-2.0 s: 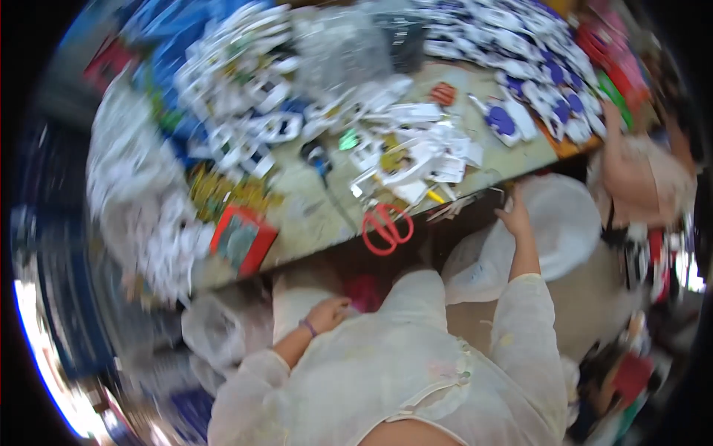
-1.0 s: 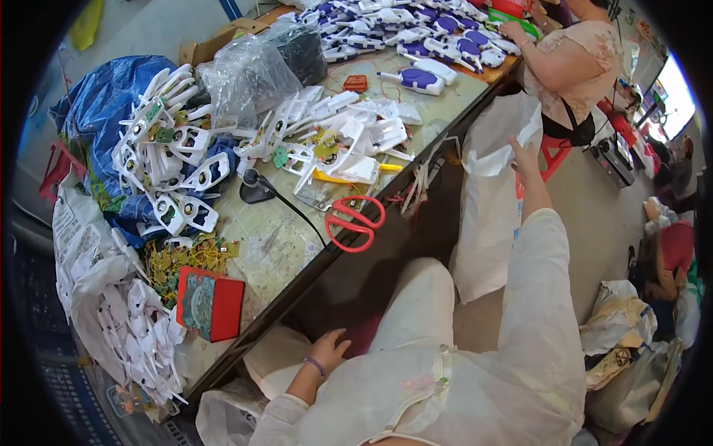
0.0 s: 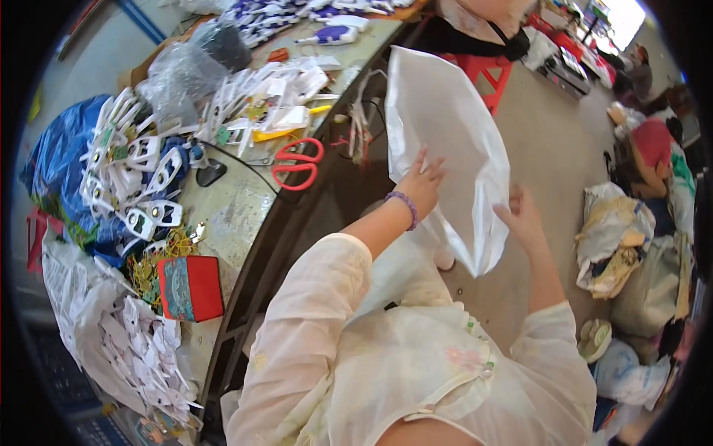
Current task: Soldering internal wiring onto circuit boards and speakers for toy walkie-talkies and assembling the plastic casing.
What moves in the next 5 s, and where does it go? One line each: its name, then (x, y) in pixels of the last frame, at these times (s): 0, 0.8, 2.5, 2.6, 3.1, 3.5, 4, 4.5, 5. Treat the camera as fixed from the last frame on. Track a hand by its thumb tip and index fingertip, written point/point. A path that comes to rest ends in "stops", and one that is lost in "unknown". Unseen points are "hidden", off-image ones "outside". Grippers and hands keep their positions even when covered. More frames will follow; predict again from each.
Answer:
white woven sack with red and blue print: (448, 162) (464, 135) (455, 136) (455, 136) (431, 131) stops
left hand: (427, 200)/(435, 192) (426, 154)/(430, 121) (358, 329)/(358, 332) (358, 328)/(358, 333) (346, 305)/(351, 305) (286, 333)/(288, 331) (279, 362)/(276, 360) (290, 356)/(288, 349) (303, 346)/(303, 345)
right hand: (490, 210)/(509, 181) (541, 88)/(532, 85) (475, 202)/(487, 190) (475, 201)/(485, 191) (390, 219)/(388, 212) (364, 260)/(361, 255) (339, 264)/(334, 260) (322, 259)/(318, 244) (363, 290)/(366, 282)

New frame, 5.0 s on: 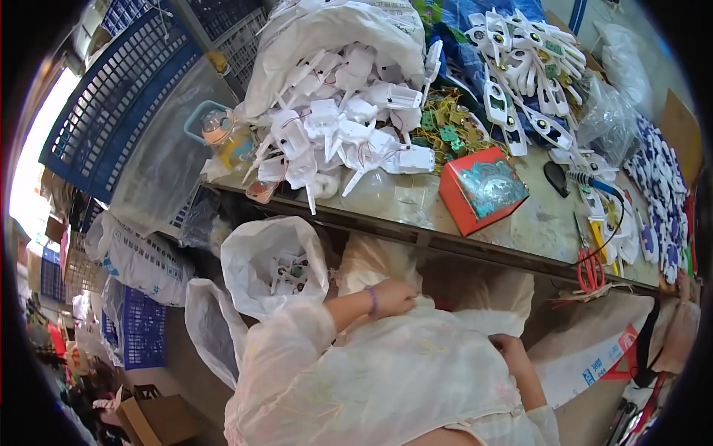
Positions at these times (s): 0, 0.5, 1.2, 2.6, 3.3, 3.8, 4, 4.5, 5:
red box with worn teal top: (483, 190) (483, 190) (466, 198) (469, 193) stops
white casing half with red wires: hidden (399, 103) (471, 129) (449, 187) (438, 195) (420, 210) (435, 189) (430, 199) (437, 184)
white casing half with speaker: (496, 98) (496, 98) (496, 98) (496, 98) (510, 85) (473, 170) (474, 163) (475, 161) (477, 150)
green circuit board with yellow wires: hidden hidden hidden (503, 98) (512, 93) (467, 176) (478, 167) (487, 156) (484, 189)
left hand: (413, 306)/(409, 302) (395, 119)/(395, 110) (457, 150)/(459, 141) (449, 218)/(464, 203) (440, 179)/(441, 169) (437, 185)/(441, 183) (433, 167)/(432, 162) (438, 176)/(439, 171) (427, 172)/(430, 166)
right hand: (487, 347)/(491, 346) (471, 263)/(466, 244) (499, 237)/(510, 207) (468, 138)/(469, 125) (542, 99)/(536, 90) (499, 172)/(489, 170) (502, 171)/(503, 163) (491, 174)/(493, 165) (490, 220)/(485, 193)

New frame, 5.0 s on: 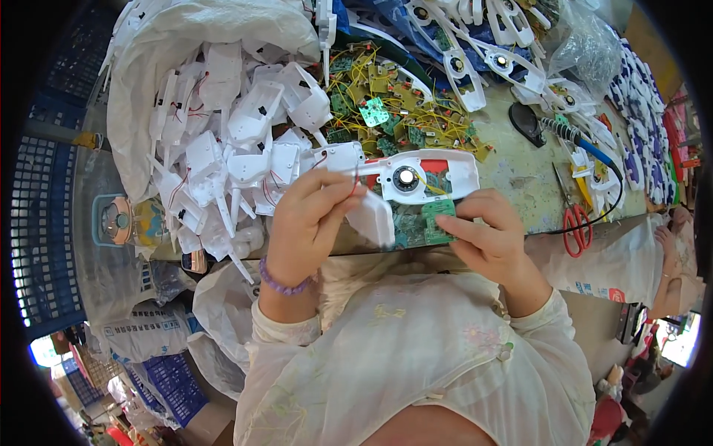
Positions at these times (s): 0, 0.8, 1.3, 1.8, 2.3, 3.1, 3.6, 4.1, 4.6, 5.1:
white casing half with red wires: (372, 217) (354, 271) (360, 279) (359, 284) (361, 285) (362, 285) (376, 281) (371, 278) (377, 278) hidden
green circuit board with yellow wires: (439, 217) (436, 217) (426, 212) (423, 203) (423, 203) (418, 210) (421, 210) (415, 205) (424, 205) (423, 204)
blue and black soldering iron: (582, 142) (582, 142) (582, 142) (582, 142) (582, 142) (582, 142) (582, 142) (582, 142) (597, 278) (504, 286)
left hand: (354, 206)/(356, 193) (357, 241)/(357, 227) (386, 236)/(385, 227) (388, 238)/(385, 228) (389, 240)/(390, 231) (395, 236)/(395, 228) (406, 232)/(408, 223) (394, 234)/(398, 225) (407, 232)/(405, 224) (405, 232)/(404, 224)
right hand: (453, 236)/(441, 220) (436, 245)/(435, 211) (441, 210)/(449, 199) (421, 235)/(422, 223) (426, 234)/(427, 221) (439, 213)/(434, 194) (433, 214)/(428, 188) (572, 156)/(590, 160) (623, 316)/(617, 290) (523, 339)/(521, 308)

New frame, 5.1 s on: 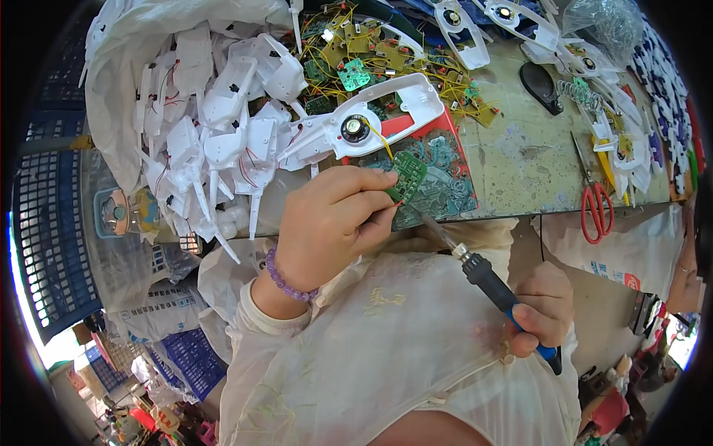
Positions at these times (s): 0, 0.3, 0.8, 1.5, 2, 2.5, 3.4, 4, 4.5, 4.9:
blue and black soldering iron: (494, 288) (487, 282) (480, 282) (477, 287) (475, 287) (485, 292) (443, 156) (427, 165) (429, 159) (442, 154)
left hand: (387, 208)/(383, 200) (386, 209)/(383, 200) (385, 210)/(383, 201) (385, 209)/(382, 201) (383, 208)/(382, 200) (383, 204)/(383, 199) (386, 213)/(383, 205) (363, 215)/(363, 198) (372, 217)/(385, 200) (374, 217)/(386, 201)
right hand: (516, 346)/(518, 310) (510, 340)/(512, 308) (499, 333)/(502, 311) (487, 332)/(492, 316) (483, 337)/(490, 317) (488, 337)/(496, 319) (422, 234)/(433, 196) (409, 233)/(414, 200) (411, 232)/(417, 193) (425, 236)/(441, 176)

